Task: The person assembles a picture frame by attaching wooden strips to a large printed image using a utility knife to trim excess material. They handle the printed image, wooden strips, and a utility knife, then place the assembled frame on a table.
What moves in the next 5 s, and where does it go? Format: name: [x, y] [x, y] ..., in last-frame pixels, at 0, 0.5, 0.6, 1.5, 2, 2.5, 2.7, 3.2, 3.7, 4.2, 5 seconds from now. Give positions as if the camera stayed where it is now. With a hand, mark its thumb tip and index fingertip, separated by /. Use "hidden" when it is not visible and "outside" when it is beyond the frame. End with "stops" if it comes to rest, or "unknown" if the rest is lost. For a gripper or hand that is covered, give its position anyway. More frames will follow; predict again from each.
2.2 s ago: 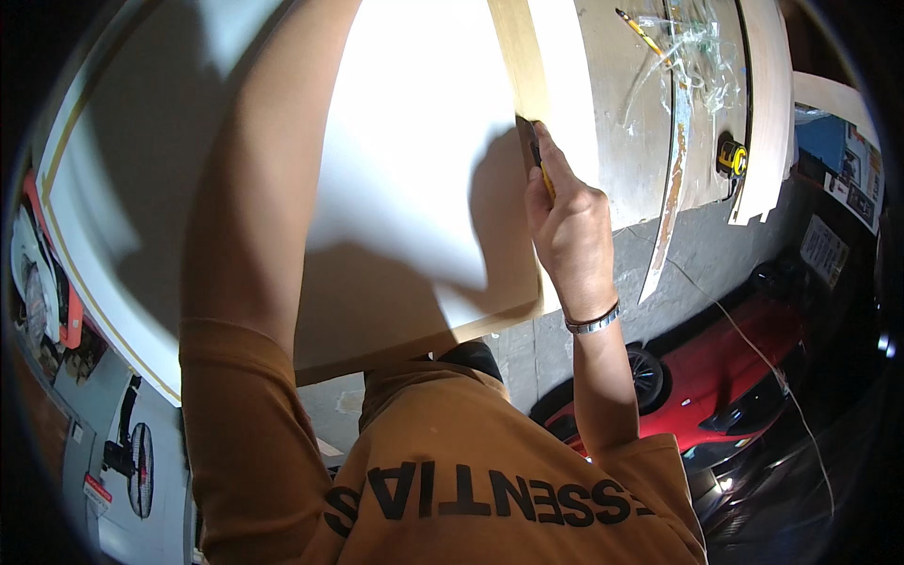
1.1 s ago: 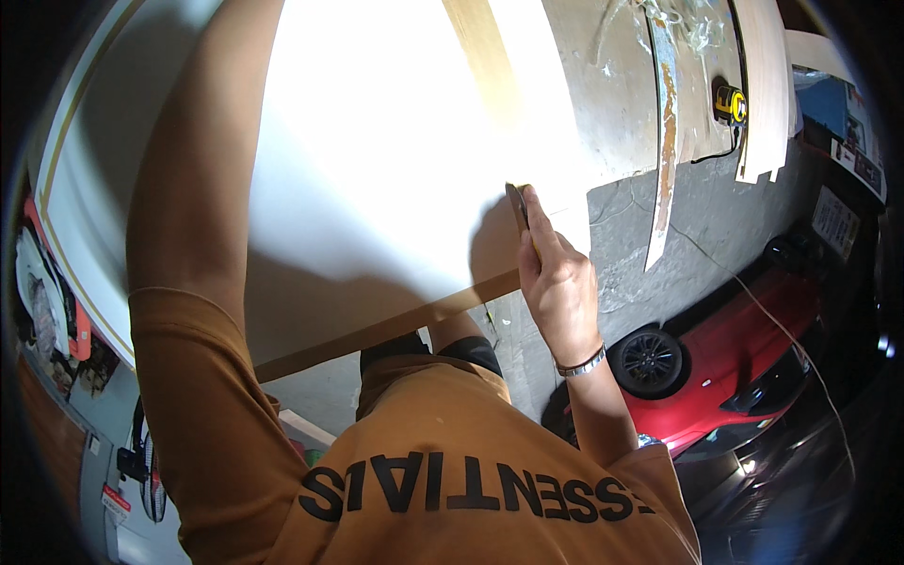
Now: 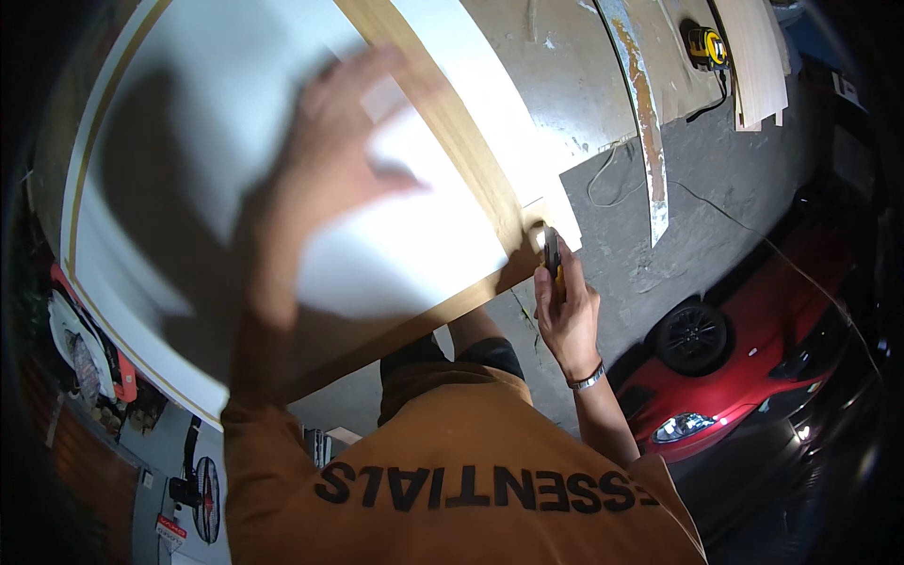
yellow and black utility knife: [552, 263] [531, 279] [496, 294] [456, 299] [453, 306] [485, 290] [488, 292] [555, 281] [329, 371] [300, 438] [226, 401]
left hand: [398, 172]/[424, 83] [469, 244]/[491, 205] [473, 243]/[494, 207] [466, 215]/[477, 203] [474, 217]/[487, 203] [491, 221]/[489, 195] [490, 226]/[489, 200] [368, 314]/[359, 302] [267, 432]/[262, 429] [250, 434]/[244, 430] [187, 388]/[167, 369]
right hand: [541, 272]/[556, 231] [523, 278]/[536, 251] [496, 285]/[505, 275] [470, 267]/[485, 273] [465, 275]/[479, 283] [510, 264]/[512, 261] [513, 265]/[514, 264] [563, 249]/[562, 242] [313, 366]/[306, 343] [301, 441]/[297, 434] [225, 405]/[222, 391]

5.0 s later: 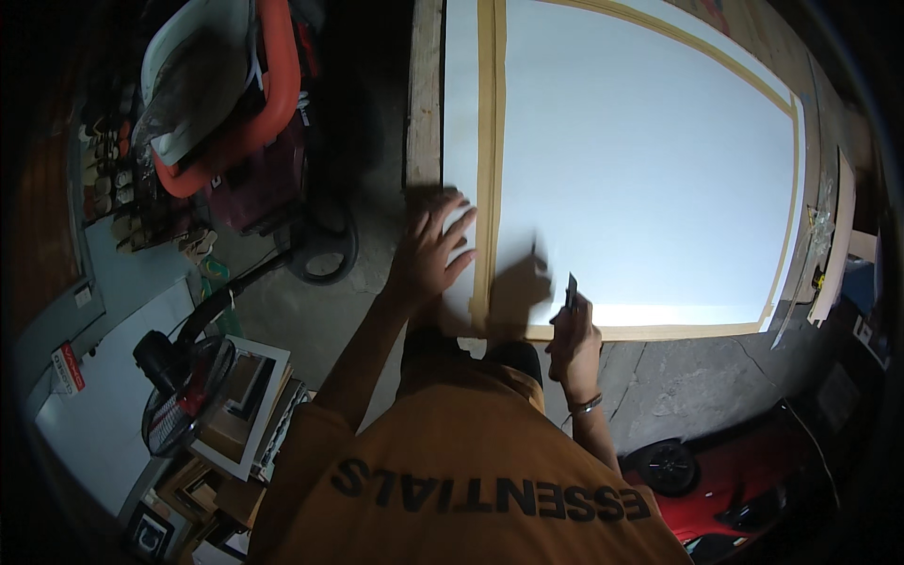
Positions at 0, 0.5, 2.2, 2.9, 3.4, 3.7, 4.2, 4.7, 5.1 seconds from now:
yellow and black utility knife: [568, 305] [511, 40] [508, 67] [505, 130] [505, 176] [504, 202] [503, 240] [499, 278] [497, 304]
left hand: [475, 251]/[474, 208] [460, 182]/[459, 118] [466, 182]/[466, 93] [476, 176]/[473, 85] [479, 155]/[471, 75] [471, 158]/[468, 73] [465, 153]/[468, 73] unknown
right hand: [564, 310]/[569, 293] [505, 54]/[513, 35] [501, 82]/[513, 66] [504, 142]/[517, 121] [504, 194]/[514, 168] [502, 219]/[515, 194] [501, 255]/[514, 229] [494, 295]/[513, 267] [495, 324]/[510, 296]

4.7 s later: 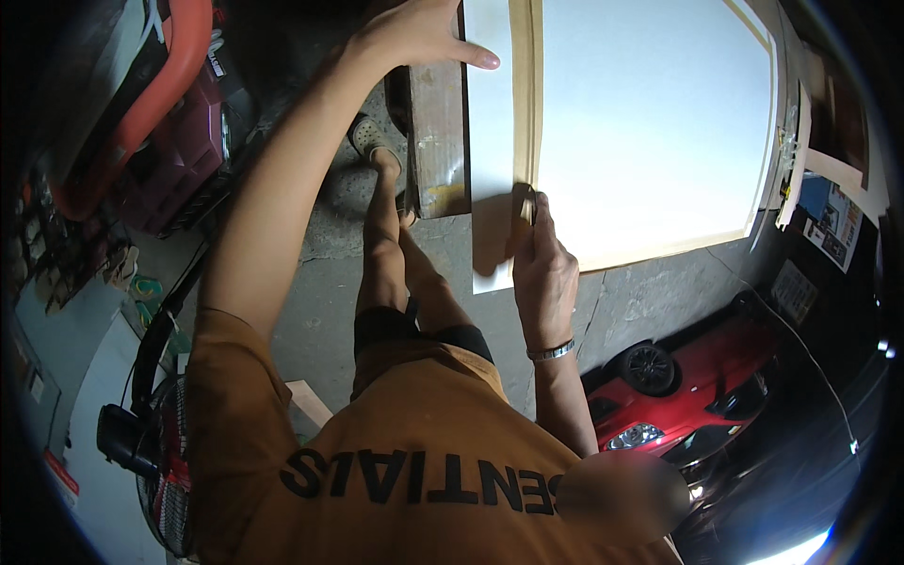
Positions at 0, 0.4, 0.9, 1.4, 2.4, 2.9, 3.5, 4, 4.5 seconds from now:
yellow and black utility knife: [531, 209] [527, 241] [524, 262] [490, 296] [461, 274] [490, 286] [537, 272] [557, 285] [561, 281]
large white panel with taped border: [650, 106] [650, 106] [650, 106] [650, 106] [650, 106] [650, 106] [650, 106] [600, 94] [636, 93]
right hand: [527, 231]/[547, 193] [528, 266]/[542, 229] [526, 282]/[540, 249] [512, 271]/[511, 274] [478, 259]/[485, 267] [511, 273]/[502, 279] [549, 244]/[542, 249] [565, 259]/[559, 262] [557, 272]/[544, 262]

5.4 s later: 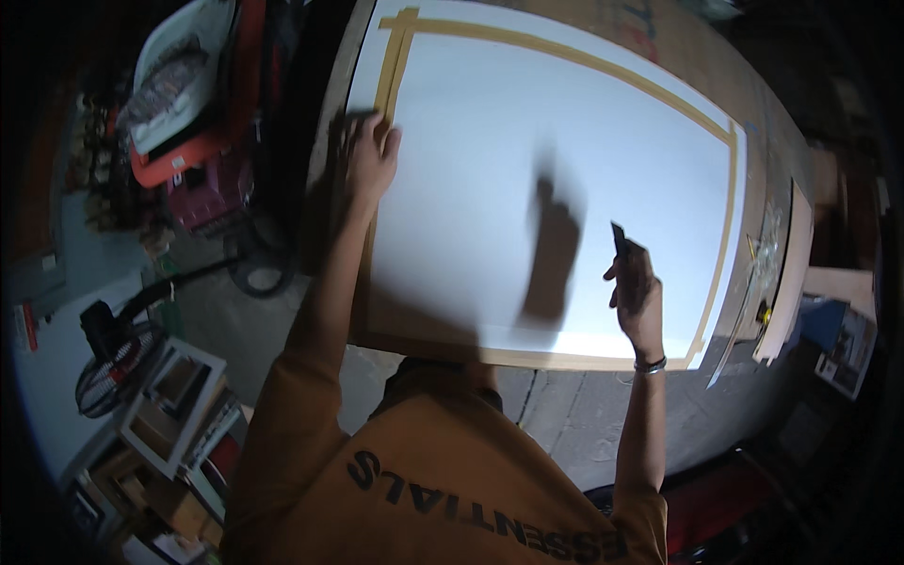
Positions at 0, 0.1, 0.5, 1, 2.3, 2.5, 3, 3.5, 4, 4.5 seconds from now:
yellow and black utility knife: [623, 254] [614, 210] [465, 27] [435, 21] [507, 35] [518, 36] [551, 47] [583, 59] [618, 74] [645, 88]
left hand: [398, 129]/[380, 113] [408, 102]/[388, 85] [442, 86]/[412, 63] [542, 144]/[507, 108] [533, 139]/[500, 102] [530, 138]/[500, 101] [525, 141]/[500, 102] [512, 146]/[492, 105] [501, 143]/[486, 101] [498, 139]/[485, 99]
right hand: [623, 261]/[621, 239] [615, 217]/[611, 195] [476, 35]/[467, 20] [443, 23]/[440, 22] [519, 36]/[503, 33] [529, 41]/[520, 39] [561, 52]/[553, 50] [597, 65]/[584, 59] [631, 82]/[617, 74] [657, 96]/[646, 90]

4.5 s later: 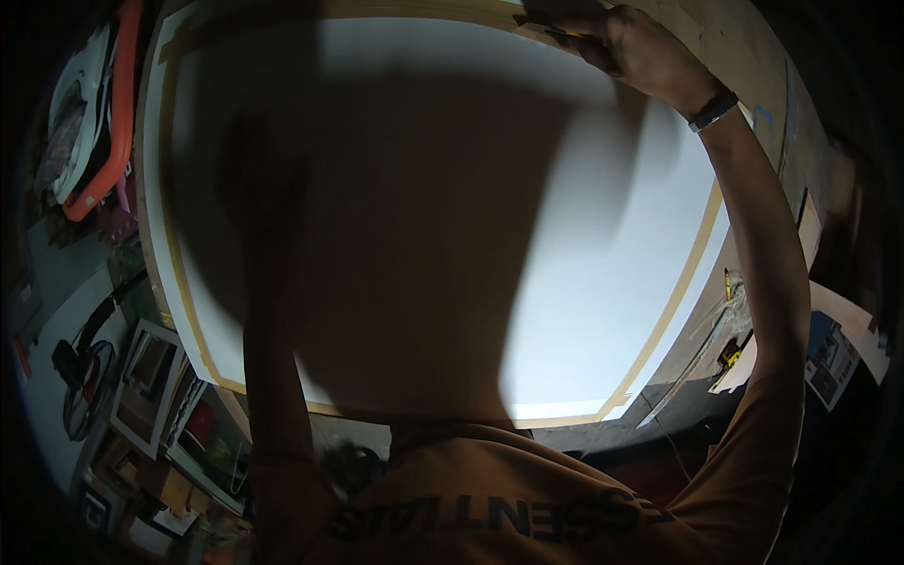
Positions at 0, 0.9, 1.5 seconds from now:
yellow and black utility knife: [561, 31] [659, 80] [696, 106]
left hand: [305, 155]/[265, 113] [284, 159]/[253, 119] [280, 155]/[252, 117]
right hand: [586, 46]/[564, 34] [673, 97]/[655, 75] [711, 126]/[694, 102]

